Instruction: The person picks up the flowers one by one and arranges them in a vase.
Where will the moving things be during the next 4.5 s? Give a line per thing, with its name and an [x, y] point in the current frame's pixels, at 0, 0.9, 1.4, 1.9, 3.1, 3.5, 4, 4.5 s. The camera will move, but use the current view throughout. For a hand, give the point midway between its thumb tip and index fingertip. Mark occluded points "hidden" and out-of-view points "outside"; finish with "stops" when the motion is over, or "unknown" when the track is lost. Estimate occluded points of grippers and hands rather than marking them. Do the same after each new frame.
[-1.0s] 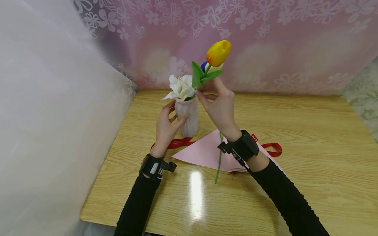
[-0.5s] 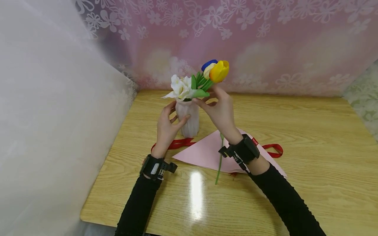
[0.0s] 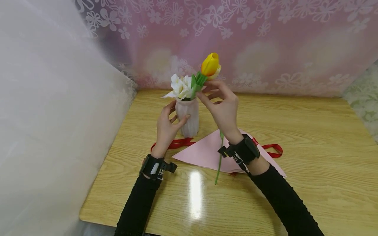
yellow tulip: [200, 83] [190, 92] stops
cream white tulip: [222, 138] [222, 138] [222, 138] [222, 138] [227, 137] [227, 136] [230, 129] [233, 123]
right hand: [203, 89] [201, 98] [225, 106] [227, 128] [228, 141] [229, 139] [232, 132] [234, 126]

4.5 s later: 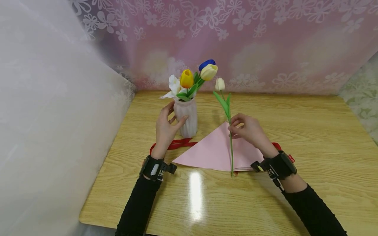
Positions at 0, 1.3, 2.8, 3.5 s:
cream white tulip: [230, 123] [231, 59] [196, 97] [192, 93]
right hand: [232, 126] [222, 66] [194, 98] [197, 94]

